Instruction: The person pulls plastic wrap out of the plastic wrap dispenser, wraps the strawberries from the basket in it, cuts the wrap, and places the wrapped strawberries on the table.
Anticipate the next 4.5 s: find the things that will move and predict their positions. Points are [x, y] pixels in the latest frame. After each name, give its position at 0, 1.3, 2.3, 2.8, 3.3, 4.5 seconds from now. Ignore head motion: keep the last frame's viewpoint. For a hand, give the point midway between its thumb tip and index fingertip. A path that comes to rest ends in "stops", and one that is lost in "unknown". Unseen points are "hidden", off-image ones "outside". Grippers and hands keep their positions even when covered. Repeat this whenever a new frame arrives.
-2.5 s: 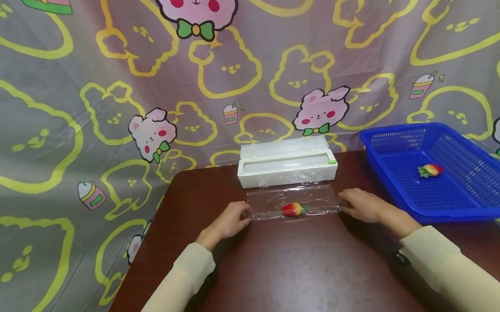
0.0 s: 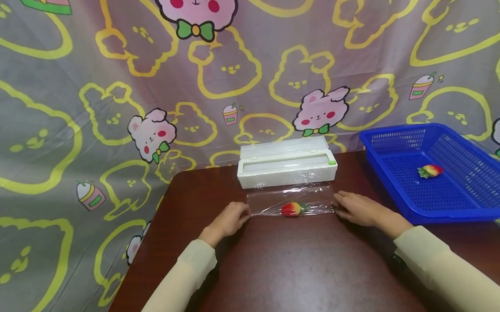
red strawberry: [292, 209] [292, 209] [290, 199] stops
left hand: [250, 217] [249, 213] [249, 201] [250, 200] [254, 196] [263, 199]
right hand: [337, 210] [337, 207] [333, 198] [333, 196] [326, 188] unknown

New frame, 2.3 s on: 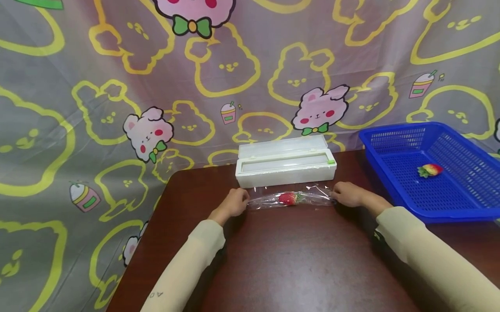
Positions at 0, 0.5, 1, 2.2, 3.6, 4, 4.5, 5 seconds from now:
left hand: [248, 201] [249, 200] [253, 196] [262, 199] [248, 208] [257, 208] [257, 203] [250, 205]
right hand: [332, 198] [333, 196] [326, 188] unknown

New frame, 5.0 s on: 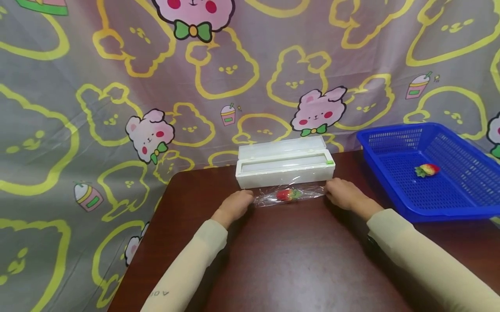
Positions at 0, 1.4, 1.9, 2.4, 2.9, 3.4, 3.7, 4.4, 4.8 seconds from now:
red strawberry: [287, 195] [286, 194] [285, 187] stops
clear plastic wrap sheet: [289, 193] [286, 189] [285, 183] [285, 177] [283, 179] [288, 174] stops
left hand: [249, 205] [248, 199] [248, 191] [249, 188] [247, 192] [280, 175] [310, 166] [333, 163] [330, 164]
right hand: [327, 197] [327, 196] [328, 189] [327, 183] [329, 180] [328, 160] [324, 160] [326, 168] [327, 166]

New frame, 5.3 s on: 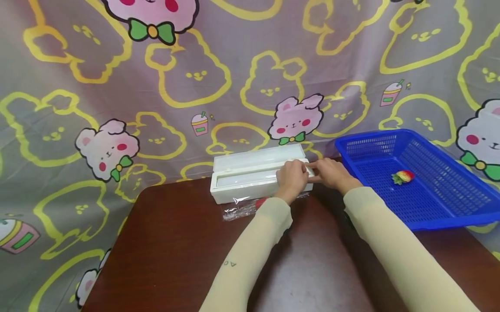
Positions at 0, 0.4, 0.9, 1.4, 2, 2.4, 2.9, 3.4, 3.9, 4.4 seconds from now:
clear plastic wrap sheet: [245, 208] [245, 208] [245, 208] [245, 208] [245, 208] [245, 208] [259, 214] stops
left hand: [304, 175] [247, 181] [216, 187] [217, 189] [216, 186] [220, 208] [231, 220] [228, 217] stops
right hand: [304, 175] [304, 173] [304, 174] [304, 174] [305, 174] [309, 180] [302, 198] [304, 199] [301, 200] [306, 195]

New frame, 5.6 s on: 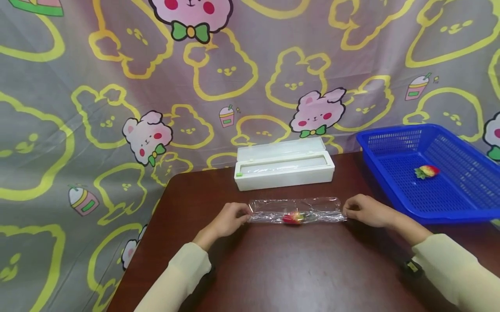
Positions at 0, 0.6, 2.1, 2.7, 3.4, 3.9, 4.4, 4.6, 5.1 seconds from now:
red strawberry: [294, 218] [294, 217] [294, 217] [294, 217] [294, 217] [294, 217] [295, 216] [295, 209] [294, 207]
left hand: [251, 216] [254, 215] [261, 218] [256, 220] [253, 219] [256, 220] [257, 217] [257, 214] [257, 210]
right hand: [345, 216] [343, 215] [338, 214] [337, 219] [339, 217] [339, 217] [340, 215] [340, 212] [336, 208]

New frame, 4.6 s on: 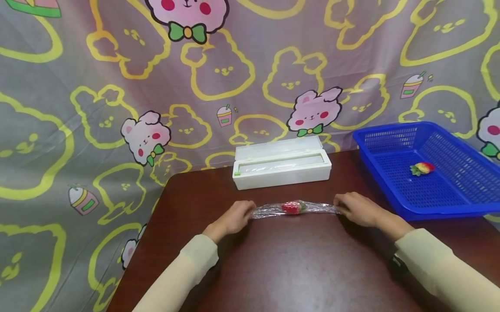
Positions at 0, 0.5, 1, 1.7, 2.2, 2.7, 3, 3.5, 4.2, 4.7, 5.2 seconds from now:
clear plastic wrap sheet: [295, 209] [293, 205] [293, 205] [292, 201] [292, 201] [293, 202] [294, 203] [296, 204] [284, 205] stops
left hand: [255, 212] [255, 209] [257, 207] [272, 205] [277, 198] [268, 202] [267, 202] [271, 211] [279, 206] stops
right hand: [336, 209] [333, 205] [332, 205] [314, 203] [308, 205] [316, 210] [325, 210] [327, 204] [293, 201] [293, 206] [293, 207]

